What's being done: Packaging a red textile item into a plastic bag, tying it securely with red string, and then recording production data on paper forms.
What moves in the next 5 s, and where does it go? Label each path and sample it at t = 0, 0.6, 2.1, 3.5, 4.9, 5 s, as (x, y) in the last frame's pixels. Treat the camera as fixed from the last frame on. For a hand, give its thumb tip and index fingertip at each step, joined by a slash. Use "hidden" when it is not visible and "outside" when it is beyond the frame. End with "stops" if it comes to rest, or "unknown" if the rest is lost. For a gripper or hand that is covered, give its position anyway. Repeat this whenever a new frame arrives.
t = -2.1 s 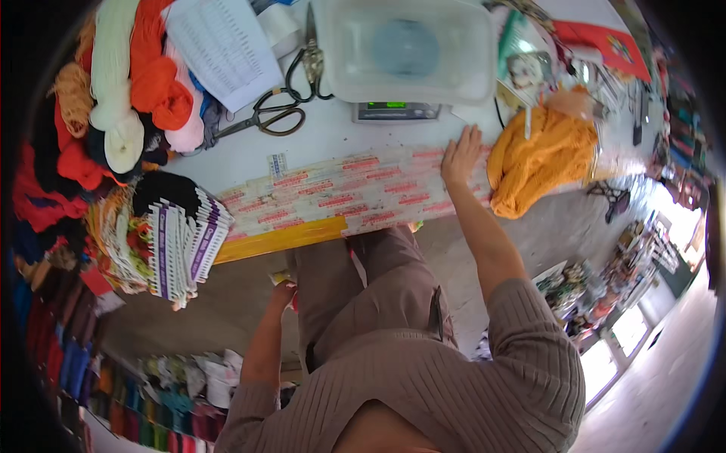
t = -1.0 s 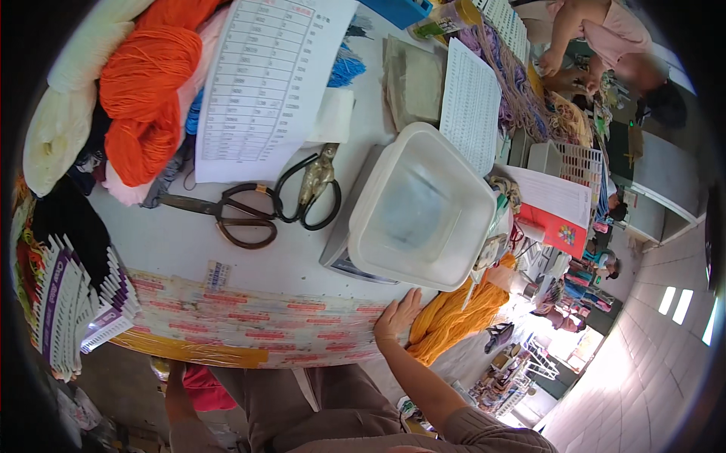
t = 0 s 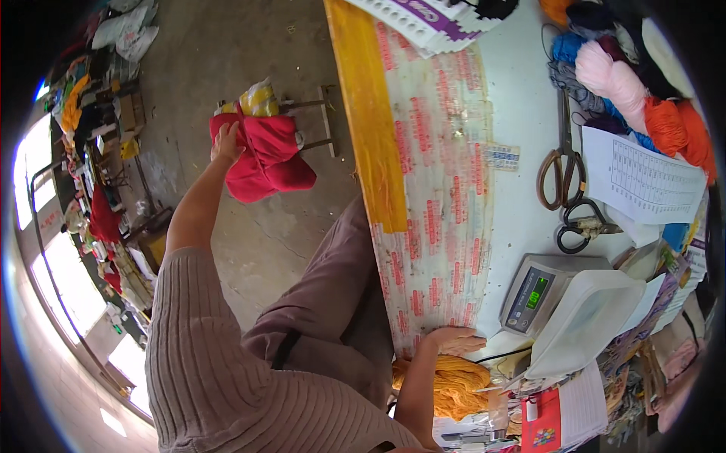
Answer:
wooden stool with tied-on red cushion: (263, 151) (258, 145) (303, 148) (298, 141) stops
left hand: (244, 150)/(240, 122) (239, 133)/(234, 109) (285, 126)/(294, 123) (193, 44)/(198, 42) outside unknown
right hand: (476, 331)/(486, 342) (281, 191)/(287, 158) (336, 108)/(345, 91) outside unknown

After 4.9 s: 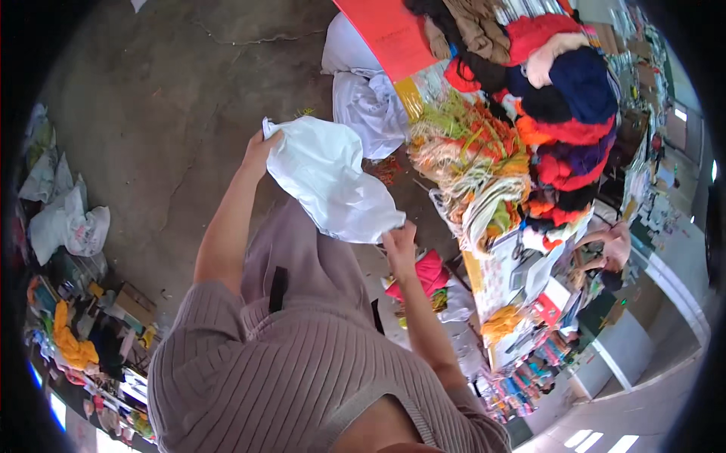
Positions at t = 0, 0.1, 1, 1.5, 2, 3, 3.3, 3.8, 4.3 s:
white woven plastic sack: (329, 179) (319, 195) (217, 304) (227, 289) (199, 260) outside (198, 416) outside (392, 408)
left hand: (277, 134)/(278, 132) (272, 147)/(274, 142) (90, 260)/(78, 255) (130, 222)/(128, 214) (170, 302)/(169, 298) outside (232, 422)/(235, 425) (76, 282)/(72, 263) (311, 208)/(319, 204)
right hand: (379, 234)/(392, 220) (374, 237)/(387, 218) (339, 205)/(347, 197) (312, 237)/(318, 230) (305, 265)/(306, 264) (108, 244)/(134, 225) (146, 229)/(126, 210) outside (428, 405)/(434, 401)

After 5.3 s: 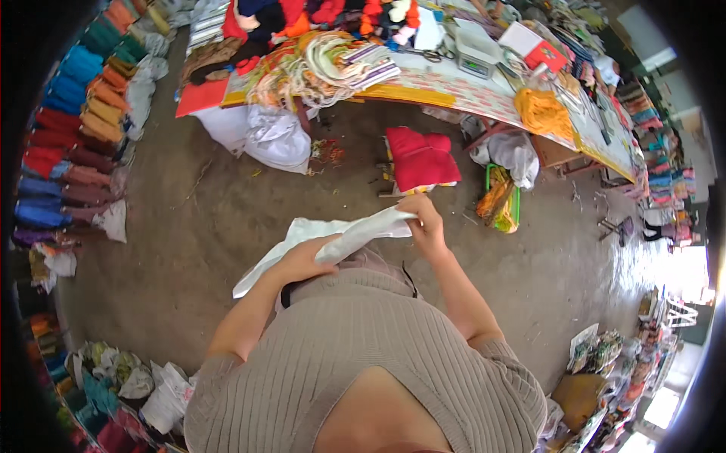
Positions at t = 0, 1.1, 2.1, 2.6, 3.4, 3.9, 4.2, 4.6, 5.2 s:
white woven plastic sack: (323, 240) (462, 160) (431, 177) (440, 159) (421, 165) (424, 168) (420, 176) (425, 163) (457, 172)
left hand: (330, 264)/(333, 237) (414, 140)/(422, 143) (428, 191)/(433, 193) (400, 145)/(401, 151) (385, 158)/(382, 161) (406, 162)/(410, 153) (402, 162)/(402, 155) (391, 151)/(382, 143) (445, 188)/(446, 185)
right hand: (407, 220)/(406, 210) (509, 182)/(506, 174) (454, 195)/(448, 189) (444, 148)/(443, 140) (436, 171)/(442, 163) (435, 173)/(439, 164) (453, 194)/(455, 196) (457, 184)/(464, 178) (445, 182)/(448, 184)

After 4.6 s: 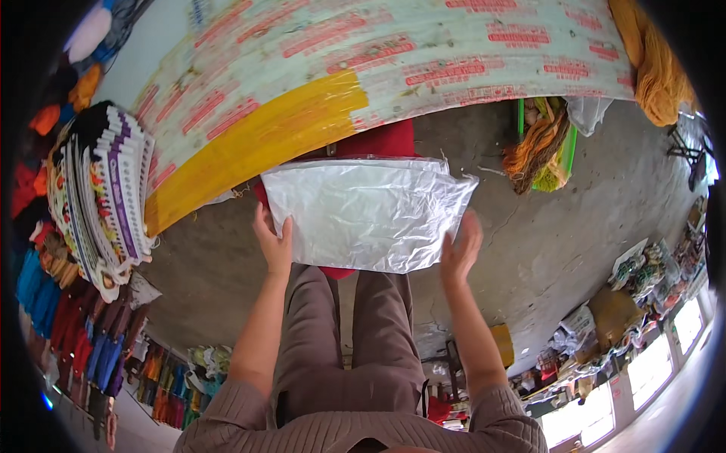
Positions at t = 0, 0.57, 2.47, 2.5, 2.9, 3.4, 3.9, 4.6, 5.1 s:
white woven plastic sack: (363, 215) (433, 243) (381, 250) (384, 250) (374, 250) (373, 254) (375, 249) stops
left hand: (290, 218)/(270, 205) (396, 323)/(400, 309) (303, 209)/(296, 208) (303, 208)/(297, 207) (318, 197)/(318, 190) (356, 193)/(349, 185) (356, 174)/(355, 165) (354, 170)/(354, 166) (355, 183)/(351, 171)
right hand: (441, 236)/(456, 217) (395, 312)/(406, 293) (377, 204)/(393, 195) (376, 205)/(391, 194) (378, 209)/(385, 200) (383, 190)/(380, 191) (380, 204)/(381, 200) (376, 176)/(377, 169) (393, 171)/(396, 167)

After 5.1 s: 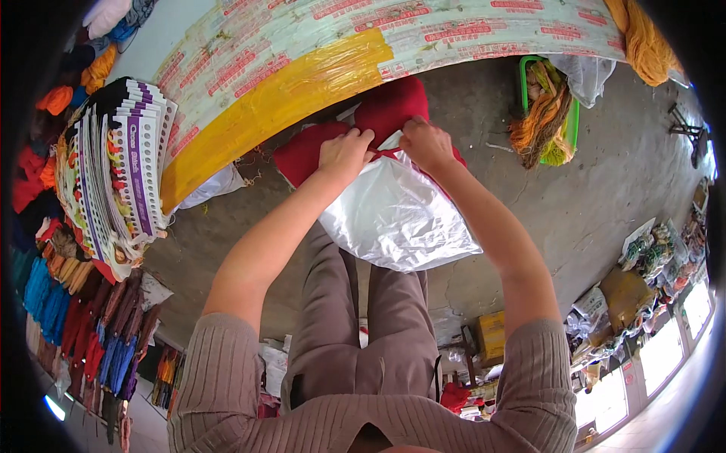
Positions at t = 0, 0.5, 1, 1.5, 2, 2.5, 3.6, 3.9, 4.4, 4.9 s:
white woven plastic sack: (395, 215) (390, 215) (398, 212) (401, 213) (405, 210) (393, 213) (378, 210) (359, 214) stops
left hand: (368, 153)/(365, 141) (370, 155)/(366, 141) (356, 175)/(356, 158) (344, 184)/(348, 170) (356, 206)/(361, 195) (335, 195)/(335, 185) (325, 151)/(328, 144) (331, 121)/(335, 109) (371, 189)/(379, 176) (387, 191)/(395, 172)

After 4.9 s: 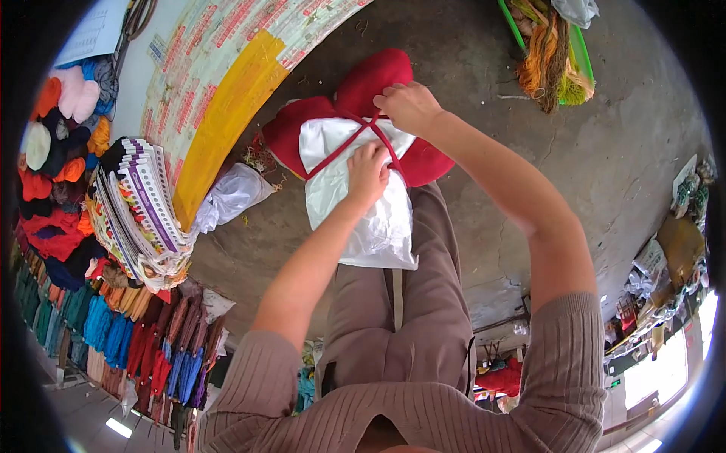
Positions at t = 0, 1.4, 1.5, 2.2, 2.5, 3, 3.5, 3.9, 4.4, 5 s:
white woven plastic sack: (361, 195) (362, 200) (363, 200) (353, 197) (356, 204) (341, 188) (357, 189) (352, 197) (352, 190) (352, 185)
left hand: (386, 168)/(387, 147) (353, 138)/(350, 129) (353, 135)/(346, 126) (310, 156)/(307, 142) (332, 161)/(328, 157) (347, 120)/(343, 119) (325, 162)/(329, 151) (328, 166)/(317, 160) (308, 183)/(312, 158) (314, 163)/(307, 166)
right hand: (386, 113)/(385, 107) (384, 138)/(373, 131) (385, 138)/(373, 130) (378, 115)/(375, 107) (373, 116)/(370, 112) (374, 108)/(367, 100) (410, 82)/(415, 79) (347, 160)/(341, 144) (355, 134)/(353, 130) (383, 108)/(377, 89)

